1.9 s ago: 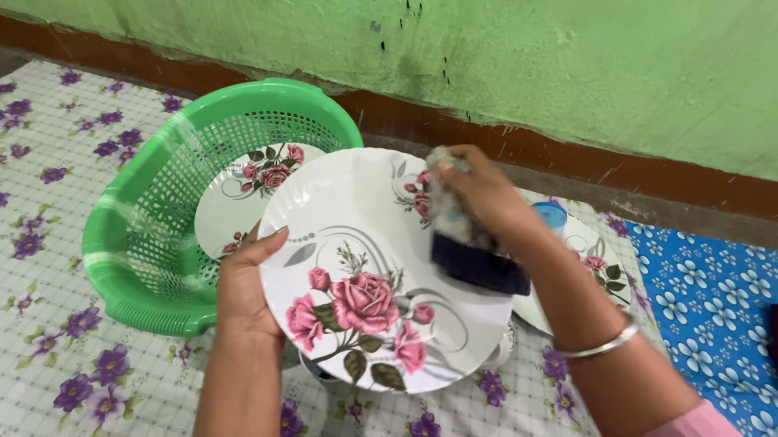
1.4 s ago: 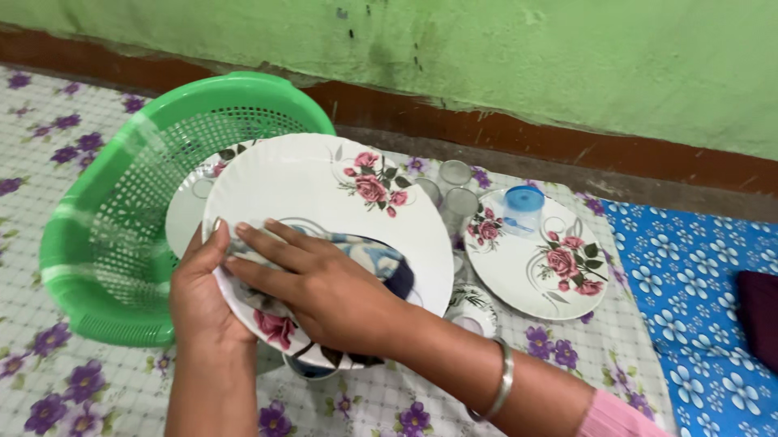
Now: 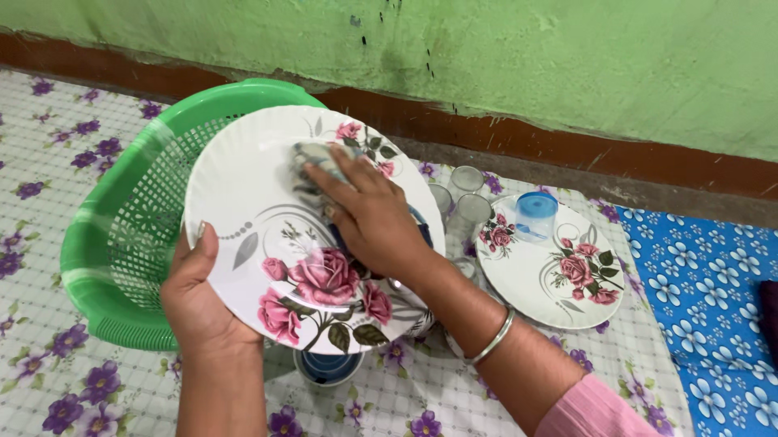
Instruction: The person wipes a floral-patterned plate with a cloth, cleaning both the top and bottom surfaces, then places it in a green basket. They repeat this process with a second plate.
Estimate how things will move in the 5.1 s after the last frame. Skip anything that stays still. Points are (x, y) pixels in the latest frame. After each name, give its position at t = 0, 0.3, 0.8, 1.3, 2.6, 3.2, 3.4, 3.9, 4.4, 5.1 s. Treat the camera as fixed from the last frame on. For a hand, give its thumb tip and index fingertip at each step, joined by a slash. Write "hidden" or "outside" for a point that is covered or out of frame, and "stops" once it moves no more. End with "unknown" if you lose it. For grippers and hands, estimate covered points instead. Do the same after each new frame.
white plate with pink roses: (314, 228) (299, 225) (321, 233) (296, 227) (279, 220) (342, 232) (316, 226) (291, 221) (332, 230) (287, 219)
blue and grey patterned cloth: (340, 194) (366, 219) (293, 219) (380, 205) (344, 249) (341, 161) (395, 179) (319, 266) (321, 170) (304, 269)
left hand: (209, 230)/(219, 191) (193, 229)/(204, 187) (222, 227)/(233, 189) (194, 230)/(207, 186) (174, 231)/(179, 185) (243, 232)/(245, 190) (215, 232)/(219, 190) (186, 234)/(191, 191) (237, 231)/(240, 190) (181, 234)/(188, 189)
right hand: (334, 211)/(309, 164) (337, 258)/(347, 190) (311, 262)/(248, 232) (384, 239)/(353, 191) (351, 286)/(311, 239) (357, 196)/(311, 156) (393, 208)/(363, 161) (350, 319)/(295, 269) (340, 207)/(294, 169) (331, 315)/(270, 284)

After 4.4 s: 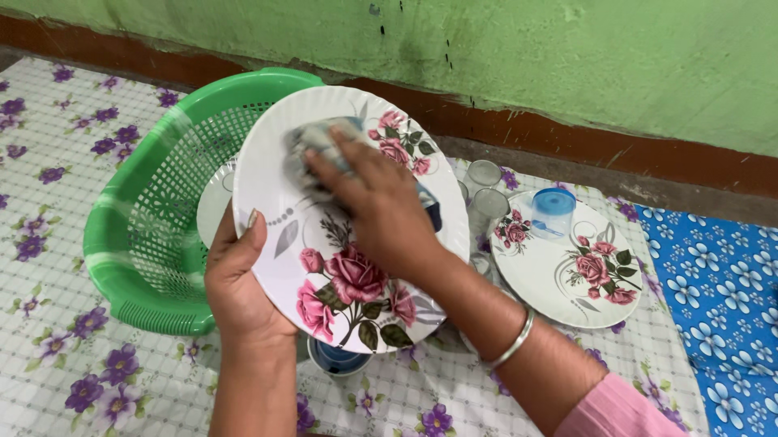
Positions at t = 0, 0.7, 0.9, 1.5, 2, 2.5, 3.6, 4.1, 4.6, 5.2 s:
white plate with pink roses: (350, 218) (303, 206) (335, 211) (309, 204) (314, 200) (321, 161) (309, 187) (176, 180) (256, 212) (267, 208)
blue and grey patterned cloth: (340, 158) (318, 256) (306, 223) (397, 196) (312, 221) (392, 147) (410, 181) (381, 333) (392, 379) (392, 379)
left hand: (257, 218)/(259, 177) (203, 218)/(208, 174) (242, 218)/(243, 174) (244, 247)/(219, 177) (230, 217)/(219, 182) (220, 214)/(213, 171) (223, 216)/(227, 175) (88, 245)/(91, 196) (197, 243)/(198, 230) (260, 232)/(263, 225)
right hand: (357, 197)/(313, 156) (347, 304)/(288, 270) (332, 275)/(275, 237) (394, 229)/(367, 179) (335, 265)/(273, 233) (391, 189)/(346, 139) (424, 229)/(389, 176) (404, 354)/(362, 320) (313, 260)/(288, 239) (295, 229)/(298, 230)

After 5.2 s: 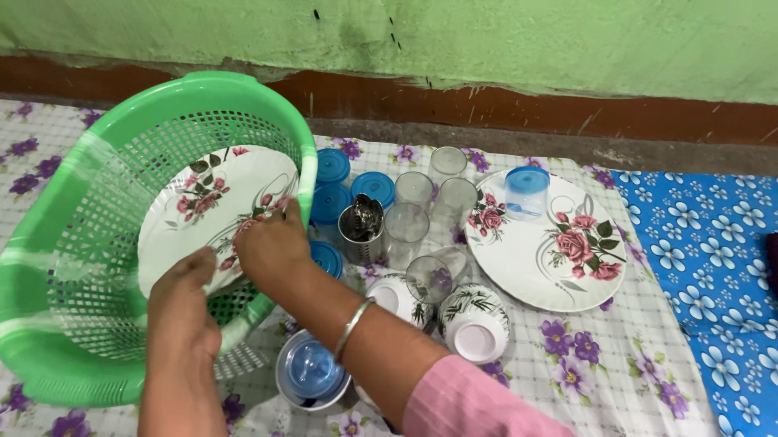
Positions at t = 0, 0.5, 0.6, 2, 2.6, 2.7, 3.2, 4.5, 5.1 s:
white plate with pink roses: (221, 228) (220, 219) (221, 218) (259, 215) stops
small clear container with blue lid: (526, 192) (526, 192) (526, 192) (526, 192) (526, 192) (526, 192) (530, 187) (489, 195) hidden
left hand: (209, 261)/(213, 252) (260, 277)/(260, 277) (262, 280)/(259, 281) (297, 228)/(288, 203) (496, 275)/(494, 250) (491, 281)/(496, 264) (512, 235)/(536, 187) (487, 224)/(509, 189) (486, 257)/(493, 208)
right hand: (250, 251)/(255, 251) (259, 248)/(262, 252) (259, 249)/(263, 252) (328, 259)/(316, 222) (525, 307)/(526, 289) (528, 306)/(523, 294) (511, 299)/(520, 281) (513, 301)/(508, 294) (516, 297)/(508, 294)

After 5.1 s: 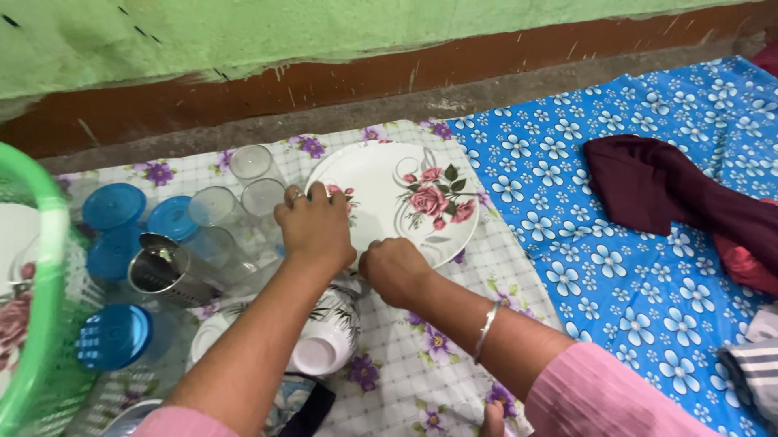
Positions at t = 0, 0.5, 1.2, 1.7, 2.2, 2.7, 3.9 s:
blue and grey patterned cloth: (292, 407) (292, 407) (292, 407) (234, 405) (239, 426) (226, 247) (198, 294)
white plate with pink roses: (391, 206) (386, 163) (220, 161) (101, 166) (91, 175) (125, 188) (166, 260)
left hand: (341, 248)/(334, 196) (341, 209)/(323, 179) (112, 175)/(151, 137) outside/(19, 158) outside/(10, 169) outside/(36, 166) (49, 324)/(110, 263)
right hand: (386, 277)/(379, 276) (424, 183)/(414, 175) (274, 331)/(318, 326) outside/(189, 421) outside/(184, 433) (260, 280)/(176, 197) (249, 344)/(156, 301)

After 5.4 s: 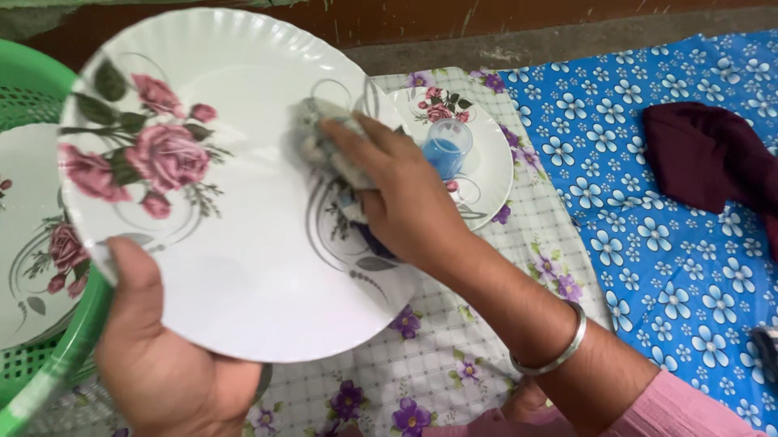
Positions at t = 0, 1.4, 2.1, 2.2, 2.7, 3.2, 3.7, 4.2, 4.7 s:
blue and grey patterned cloth: (340, 152) (261, 220) (383, 124) (361, 142) (248, 221) (385, 116) (236, 257) (291, 187) (352, 161)
white plate with pink roses: (241, 185) (201, 177) (265, 185) (196, 166) (289, 202) (257, 181) (123, 161) (332, 211) (187, 175)
left hand: (117, 250)/(155, 170) (51, 258)/(108, 171) (104, 271)/(163, 169) (35, 270)/(111, 159) (144, 268)/(201, 196) (102, 279)/(174, 183) outside/(27, 175) (205, 257)/(265, 205) (26, 249)/(92, 151)
right hand: (372, 182)/(322, 116) (326, 256)/(248, 232) (422, 158)/(366, 94) (392, 176)/(343, 118) (287, 238)/(218, 237) (425, 157)/(366, 93) (313, 284)/(222, 271) (350, 208)/(269, 184) (383, 194)/(336, 150)

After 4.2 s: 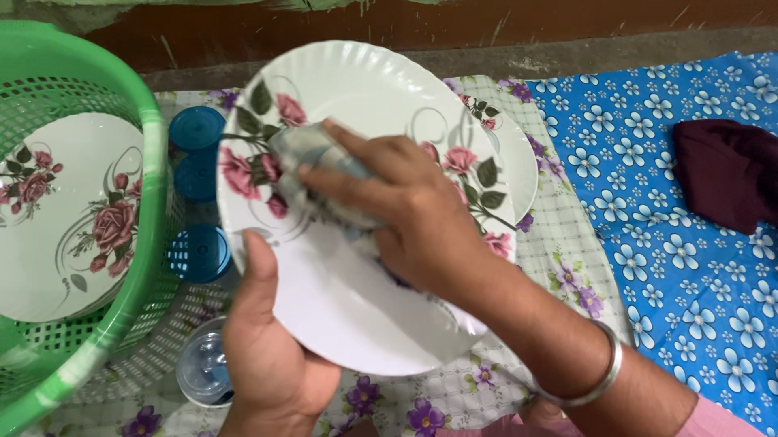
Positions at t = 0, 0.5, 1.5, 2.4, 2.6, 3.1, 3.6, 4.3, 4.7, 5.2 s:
blue and grey patterned cloth: (328, 182) (383, 161) (414, 122) (293, 224) (329, 180) (382, 153) (288, 209) (407, 133) (319, 208) (273, 262)
white plate with pink roses: (366, 208) (240, 164) (375, 212) (338, 188) (378, 207) (273, 168) (341, 187) (303, 173) (204, 156) (227, 178)
left hand: (248, 243)/(302, 199) (105, 222)/(156, 138) (249, 240)/(309, 188) (220, 230)/(272, 187) (271, 240)/(323, 198) (152, 216)/(197, 138) (218, 217)/(260, 171) (181, 224)/(219, 137) (75, 229)/(129, 150) (48, 210)/(111, 150)
right hand: (381, 206)/(309, 178) (411, 194)/(369, 150) (449, 157)/(399, 89) (316, 242)/(268, 227) (377, 198)/(307, 172) (388, 193)/(371, 118) (325, 230)/(269, 215) (435, 166)/(390, 104) (360, 250)/(303, 191) (303, 308)/(258, 274)

